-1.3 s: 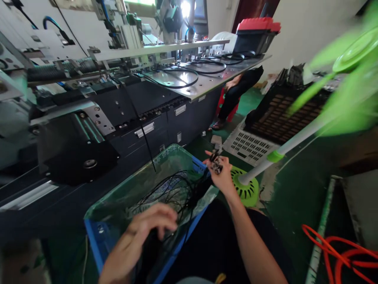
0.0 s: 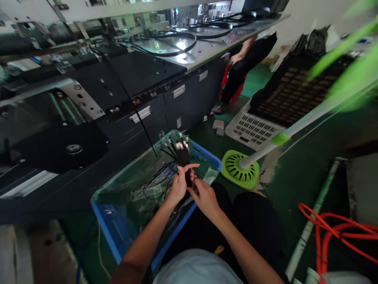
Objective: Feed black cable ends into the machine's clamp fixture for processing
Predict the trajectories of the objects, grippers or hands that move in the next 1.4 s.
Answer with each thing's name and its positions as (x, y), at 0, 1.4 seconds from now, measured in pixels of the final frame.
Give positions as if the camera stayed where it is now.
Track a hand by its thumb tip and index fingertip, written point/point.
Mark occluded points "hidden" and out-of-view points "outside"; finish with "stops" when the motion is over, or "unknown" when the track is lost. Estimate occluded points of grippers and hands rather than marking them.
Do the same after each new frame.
bundle of black cables with metal connectors: (184, 164) (163, 169)
left hand: (180, 165)/(199, 167) (165, 173)/(157, 162)
right hand: (189, 187)/(188, 186) (267, 231)/(274, 243)

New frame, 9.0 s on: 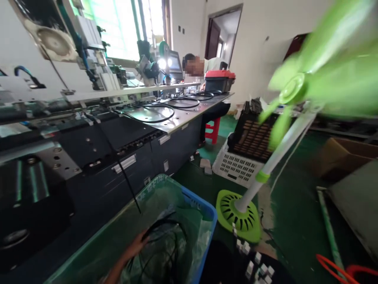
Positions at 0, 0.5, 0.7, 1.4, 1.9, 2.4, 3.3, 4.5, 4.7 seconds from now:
bundle of black cables with metal connectors: hidden hidden hidden (204, 239) (207, 236) (189, 240) (175, 258) (181, 251) (181, 242)

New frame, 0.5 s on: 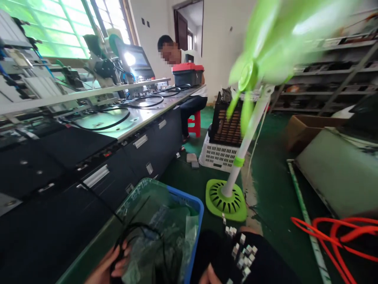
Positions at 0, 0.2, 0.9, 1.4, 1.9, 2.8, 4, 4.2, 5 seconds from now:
bundle of black cables with metal connectors: hidden hidden (183, 238) (186, 235) (170, 243) (155, 267) (161, 256) (161, 247) (174, 234)
left hand: (124, 249)/(128, 247) (128, 247)/(130, 247) (160, 250)/(163, 250) (131, 244)/(141, 244) outside/(154, 253) (130, 215)/(131, 218) (140, 225)/(147, 226) (144, 231)/(150, 233) (162, 256)/(170, 253)

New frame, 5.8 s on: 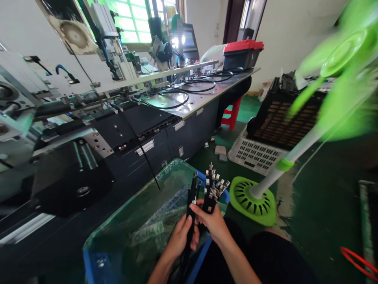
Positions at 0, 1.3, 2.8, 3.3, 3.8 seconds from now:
bundle of black cables with metal connectors: (204, 207) (202, 206) (162, 216) (169, 209) (174, 202)
left hand: (191, 216)/(197, 223) (194, 217)/(200, 229) (172, 224)/(159, 241) unknown
right hand: (191, 204)/(195, 206) (196, 199)/(193, 199) (183, 204)/(184, 204) unknown

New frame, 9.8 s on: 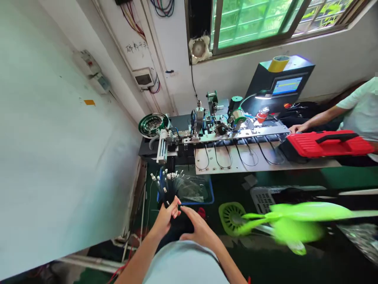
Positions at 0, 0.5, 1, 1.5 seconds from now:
bundle of black cables with metal connectors: (169, 197) (174, 184) (174, 183) (171, 185)
left hand: (179, 196)/(180, 204) (180, 181)/(179, 182) (181, 196)/(178, 198) (174, 194)/(177, 199)
right hand: (182, 242)/(179, 214) (172, 217)/(180, 212) (177, 184)/(178, 188) (180, 173)/(183, 175)

